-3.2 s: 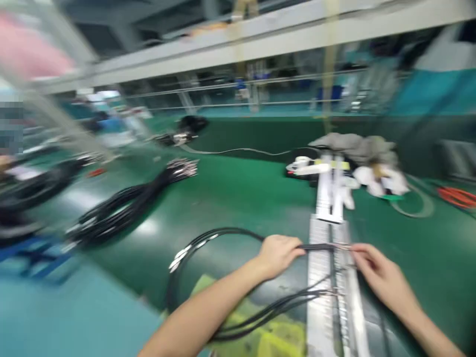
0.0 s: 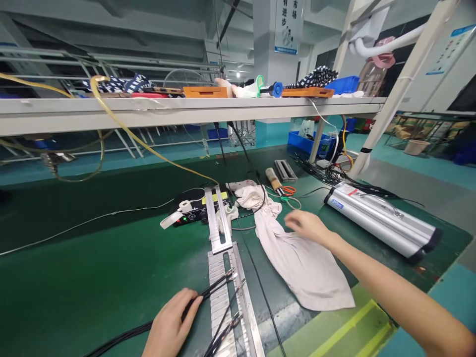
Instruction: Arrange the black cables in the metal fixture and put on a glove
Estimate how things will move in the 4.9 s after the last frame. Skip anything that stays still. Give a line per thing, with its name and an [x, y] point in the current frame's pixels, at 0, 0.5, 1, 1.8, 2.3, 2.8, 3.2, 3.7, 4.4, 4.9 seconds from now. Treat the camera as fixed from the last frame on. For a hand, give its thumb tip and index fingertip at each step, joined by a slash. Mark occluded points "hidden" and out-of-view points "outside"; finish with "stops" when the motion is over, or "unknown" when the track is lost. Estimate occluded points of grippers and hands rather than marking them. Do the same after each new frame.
bunch of black cables: [112, 343] [106, 330] [103, 332] [165, 320] stops
pale pink printed cloth: [290, 253] [279, 236] [269, 220] [271, 227] [267, 201] [278, 212] [299, 222] [291, 231] [298, 255] [307, 256]
left hand: [201, 301]/[199, 302] [199, 298]/[199, 300] [198, 299]/[196, 293] [252, 225]/[255, 219] [251, 188]/[249, 190] [256, 189]/[253, 192] [259, 199]/[255, 202] [288, 246]/[290, 244] [286, 288]/[302, 278] [255, 304]/[271, 271]

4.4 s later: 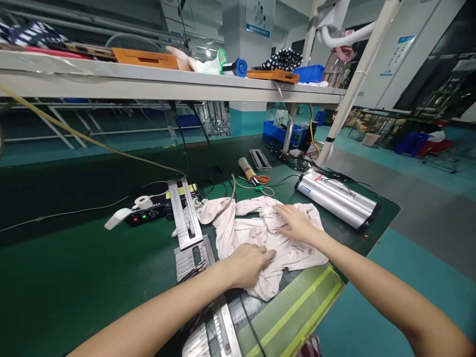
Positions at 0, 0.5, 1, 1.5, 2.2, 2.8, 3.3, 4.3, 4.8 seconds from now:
bunch of black cables: [100, 329] [100, 329] [100, 329] [100, 329] [100, 329] [100, 329] [100, 329] outside outside
pale pink printed cloth: [268, 238] [276, 237] [272, 237] [293, 209] [271, 242] [280, 271] [277, 227] [288, 228] [288, 228]
left hand: [257, 269]/[272, 258] [226, 289]/[243, 256] [234, 263]/[240, 270] [228, 186]/[233, 176] [258, 261]/[267, 260] [249, 281]/[254, 271] [261, 243]/[270, 233] [161, 293]/[167, 284] [163, 289]/[171, 283]
right hand: [281, 228]/[274, 210] [325, 201]/[321, 190] [283, 214]/[282, 208] [327, 190]/[314, 198] [274, 215]/[281, 218] [322, 224]/[325, 220] [302, 248]/[299, 243] [208, 239]/[212, 241] unknown

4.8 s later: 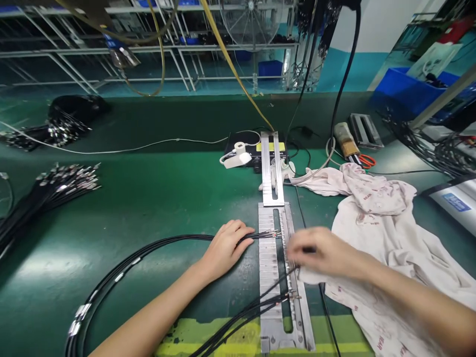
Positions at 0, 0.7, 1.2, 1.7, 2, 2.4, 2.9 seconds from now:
bunch of black cables: [138, 255] [207, 206] [224, 196] [233, 195] [232, 196] [221, 202] [229, 200]
left hand: [251, 237]/[255, 234] [254, 219]/[258, 222] [252, 219]/[267, 217] [256, 219]/[269, 218] [252, 221]/[265, 216] [255, 228]/[266, 219] [254, 227]/[269, 222]

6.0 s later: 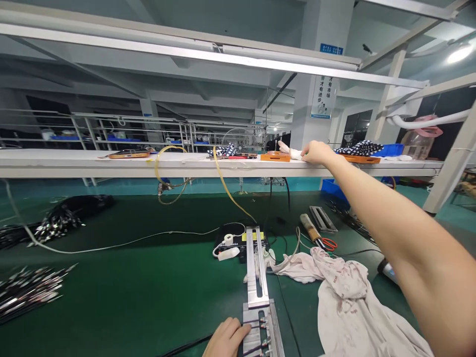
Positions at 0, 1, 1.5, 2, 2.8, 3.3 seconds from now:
bunch of black cables: [171, 353] [184, 342] stops
white glove with green cuff: [295, 153] outside [284, 353] [268, 324] [268, 339] [294, 323]
left hand: [241, 337]/[252, 328] outside/[283, 351] [260, 345]/[260, 355] [260, 278]/[254, 280] outside outside
right hand: [306, 157]/[302, 155] [296, 310]/[290, 311] [306, 320]/[303, 325] [287, 346]/[286, 327] [276, 349]/[271, 345] [296, 289]/[278, 296]

